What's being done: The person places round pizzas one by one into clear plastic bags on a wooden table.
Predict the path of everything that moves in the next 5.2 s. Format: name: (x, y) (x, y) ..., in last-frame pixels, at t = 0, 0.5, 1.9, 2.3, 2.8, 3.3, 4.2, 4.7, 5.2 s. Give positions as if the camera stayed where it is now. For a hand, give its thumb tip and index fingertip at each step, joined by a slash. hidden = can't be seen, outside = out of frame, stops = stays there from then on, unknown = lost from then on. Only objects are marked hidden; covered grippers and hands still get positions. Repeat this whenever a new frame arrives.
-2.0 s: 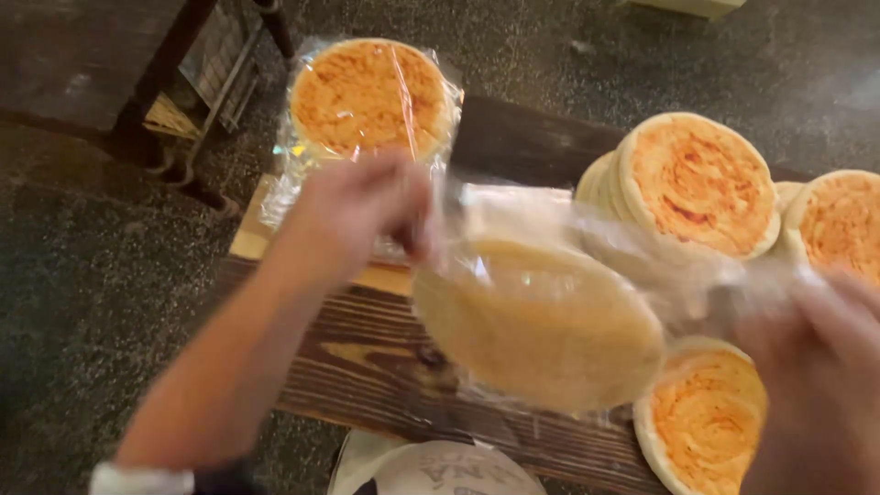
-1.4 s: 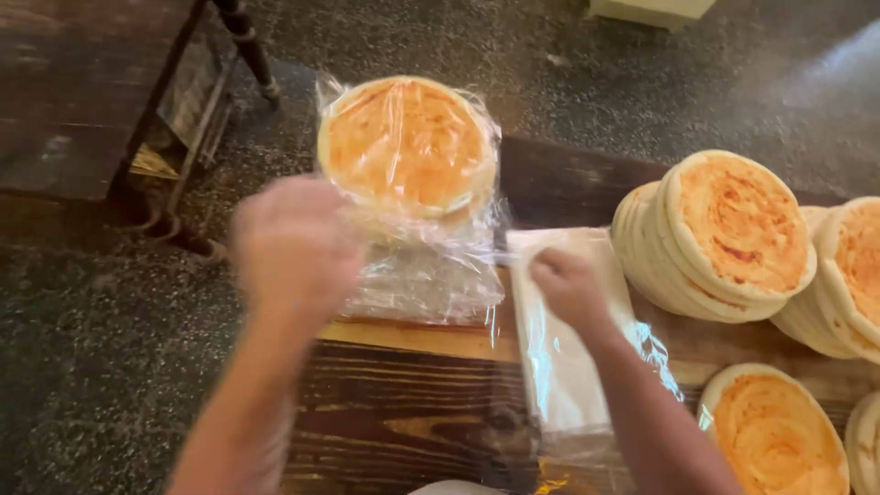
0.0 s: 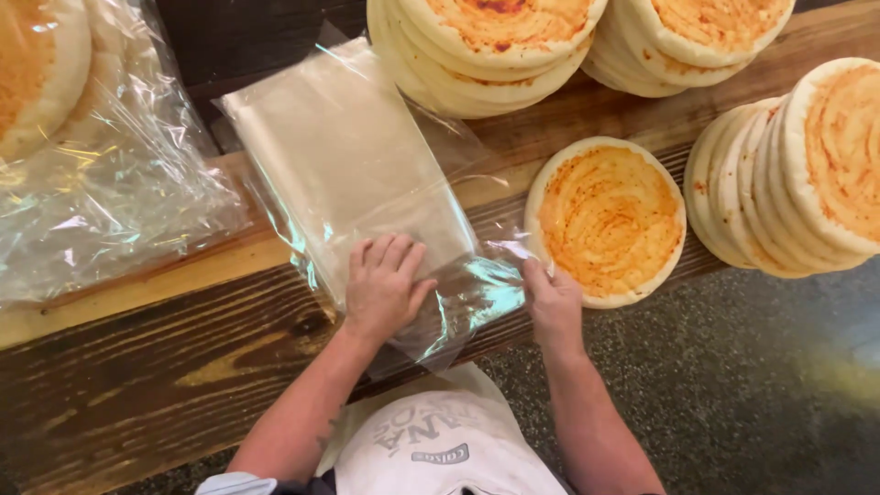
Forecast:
round sauced pizza base: (606, 221) (606, 221) (661, 269) (415, 301) (390, 297) (390, 297) outside outside outside
clear plastic bag: (399, 227) (377, 232) (358, 183) (355, 156) (345, 158) (366, 218) outside (46, 72) (32, 140)
clear plastic bag: hidden hidden hidden hidden hidden hidden (398, 235) (398, 235) (427, 233)
left hand: (433, 284)/(425, 248) (465, 289)/(468, 291) (399, 228)/(397, 227) (384, 220)/(385, 224) (296, 277)/(293, 264) (294, 335)/(284, 341) unknown
right hand: (533, 263)/(527, 282) (484, 259)/(493, 292) (749, 268)/(743, 236) (477, 288)/(493, 278) (478, 243)/(483, 219) (478, 278)/(483, 278) outside (351, 224)/(355, 185) (536, 225)/(539, 225)

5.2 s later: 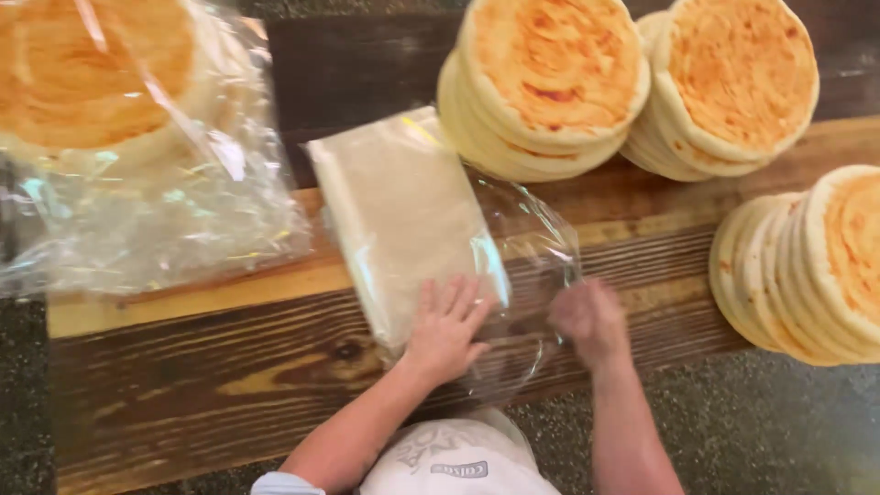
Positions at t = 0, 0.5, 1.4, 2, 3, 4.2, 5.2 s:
round pizza base with dark sauce streak: (554, 62) (554, 62) (554, 62) (556, 64) (475, 365) (220, 350) (191, 348)
clear plastic bag: (474, 282) (468, 278) (422, 227) (423, 236) (404, 219) (230, 426) (210, 382)
left hand: (488, 352)/(495, 299) (501, 328)/(490, 293) (370, 259)/(371, 267) (417, 300)/(432, 275) (430, 251)/(431, 252) outside (491, 306)/(485, 306)
right hand: (574, 287)/(576, 288) (539, 318)/(544, 329) (518, 272)/(521, 275) (595, 48)/(637, 10) (542, 332)/(540, 303) (477, 487)/(457, 485) (559, 232)/(565, 234)

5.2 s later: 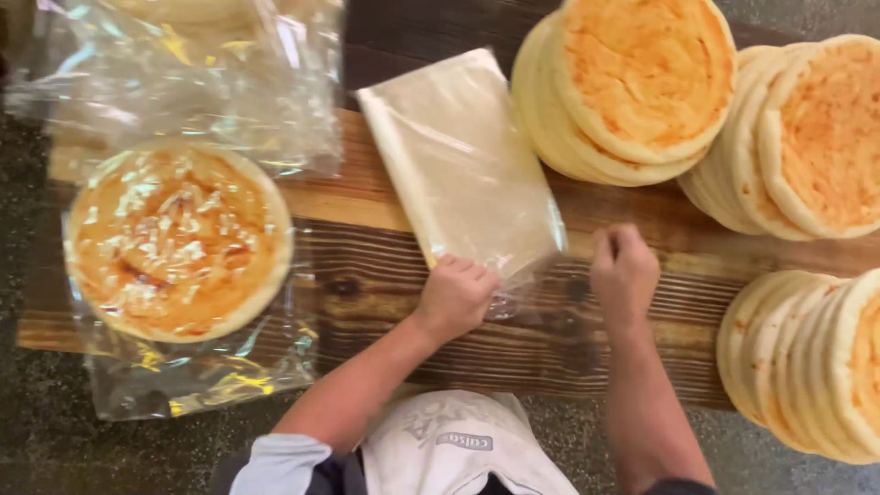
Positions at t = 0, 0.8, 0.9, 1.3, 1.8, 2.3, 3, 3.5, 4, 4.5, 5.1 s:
clear plastic bag: (467, 186) (497, 264) (515, 322) (576, 421) (541, 259) (543, 295) (490, 255) (500, 248) (501, 249) (501, 262) (524, 274)
left hand: (494, 293)/(488, 291) (453, 271)/(449, 227) (465, 283)/(466, 243) (520, 314)/(520, 316) (598, 299)/(601, 270) (576, 270)/(557, 239) (556, 307)/(548, 295) (574, 308)/(562, 304) (583, 317)/(566, 308) (539, 319)/(534, 283) (484, 206)/(485, 210)
right hand: (586, 241)/(591, 245) (498, 377)/(516, 382) (510, 442)/(541, 448) (835, 488)/(852, 352) (598, 258)/(614, 254) (601, 233)/(621, 227) (612, 307)/(634, 286) (622, 321)/(615, 319) (572, 304)/(569, 310) (574, 307)/(574, 312) (592, 313)/(591, 333)

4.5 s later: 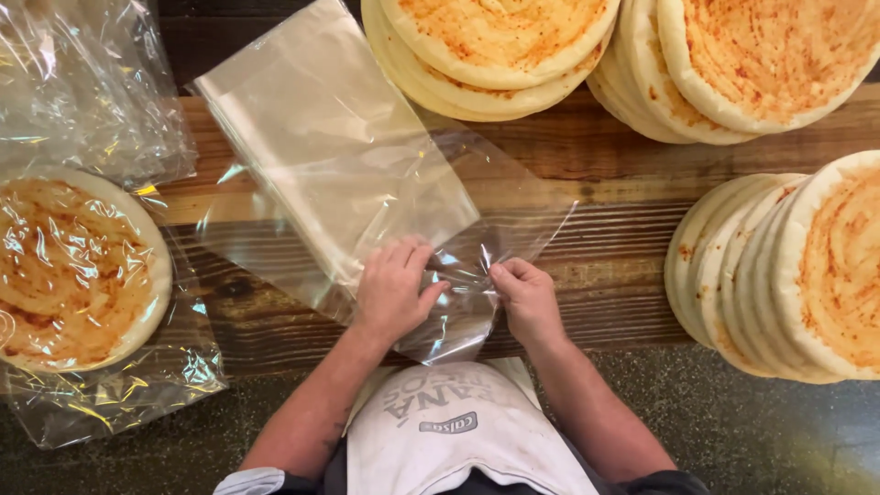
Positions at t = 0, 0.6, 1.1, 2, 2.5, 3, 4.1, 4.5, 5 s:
round sauced pizza base: (495, 22) (495, 22) (495, 22) outside (509, 228) (378, 290) (243, 392) outside (59, 278)
clear plastic bag: (399, 234) (406, 247) (354, 215) (332, 162) (305, 139) (316, 128) (344, 364) outside (117, 307)
left hand: (446, 288)/(432, 251) (338, 183)/(338, 188) (137, 131)/(108, 69) (319, 239)/(327, 208) (333, 171)/(345, 160) (345, 219)/(348, 219) (92, 402)/(90, 431) outside (3, 383)/outside
right hand: (492, 266)/(493, 272) (492, 275)/(493, 297) (480, 168)/(484, 190) outside (597, 180)/(605, 132) (436, 206)/(465, 165) (623, 407)/(619, 431) outside (175, 303)/(205, 275)

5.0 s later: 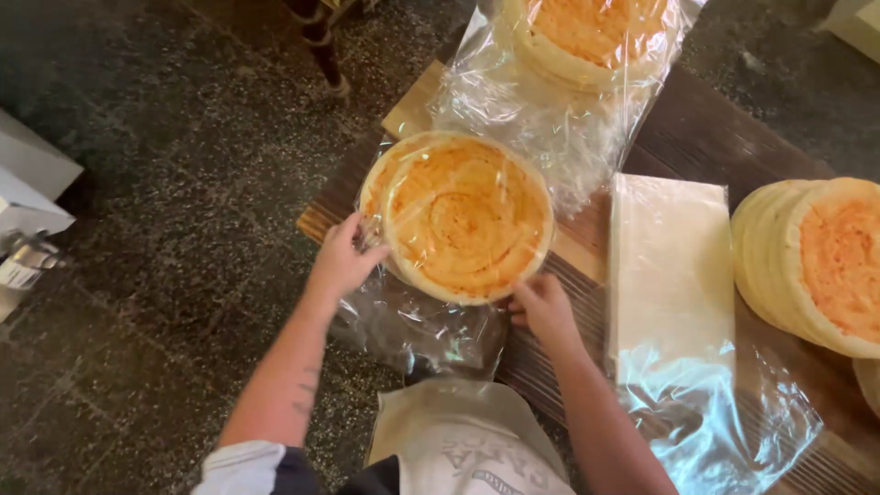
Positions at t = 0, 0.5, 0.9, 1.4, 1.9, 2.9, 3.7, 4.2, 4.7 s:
round sauced pizza base: (465, 217) (439, 197) (417, 188) stops
clear plastic bag: (447, 254) (418, 239) (384, 221) stops
clear plastic bag: (715, 412) (715, 412) (706, 404) (650, 341) (655, 347) (655, 324) (664, 301) (665, 311) (643, 278)
left hand: (395, 255)/(363, 214) (384, 204)/(366, 162) (659, 433)/(694, 401) (675, 425)/(683, 401) (696, 403)/(692, 398) (633, 378)/(661, 339) (673, 379)/(680, 338) (713, 329)/(713, 328) (536, 262)/(533, 252)
right hand: (515, 287)/(528, 281) (505, 288)/(512, 278) (728, 433)/(784, 440) (754, 422)/(764, 429) (716, 430)/(710, 419) (750, 390)/(740, 400) (717, 375)/(720, 385) (695, 388)/(718, 391) (682, 375)/(689, 385)

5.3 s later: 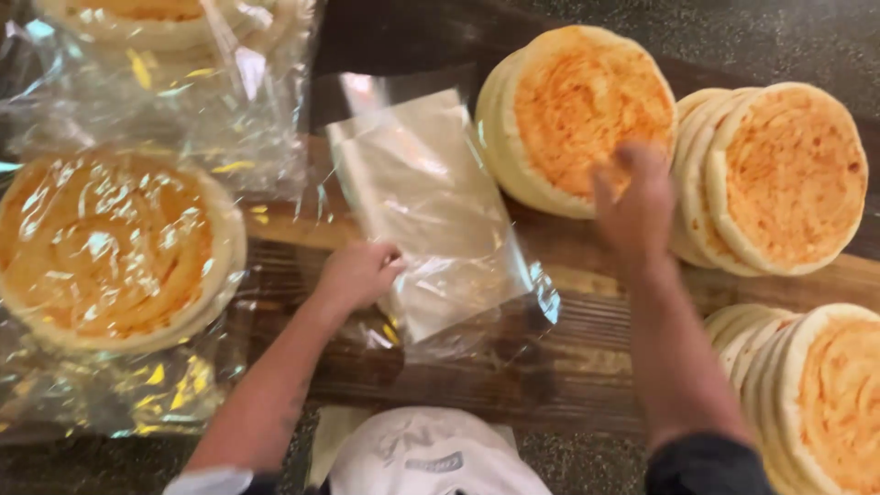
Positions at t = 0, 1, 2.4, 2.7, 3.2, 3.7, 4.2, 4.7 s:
round sauced pizza base: (591, 117) hidden hidden (70, 271) (134, 234) (92, 242) stops
clear plastic bag: (426, 213) (425, 208) (373, 299) (104, 355) (157, 283) (105, 285) stops
clear plastic bag: hidden hidden hidden (442, 271) (442, 271) (437, 239) (437, 234) (430, 231)
left hand: (403, 265)/(401, 258) (420, 242)/(421, 241) (142, 269)/(151, 249) outside (43, 282)/outside (456, 380)/(469, 344) (485, 339)/(481, 329) (483, 342)/(479, 306)

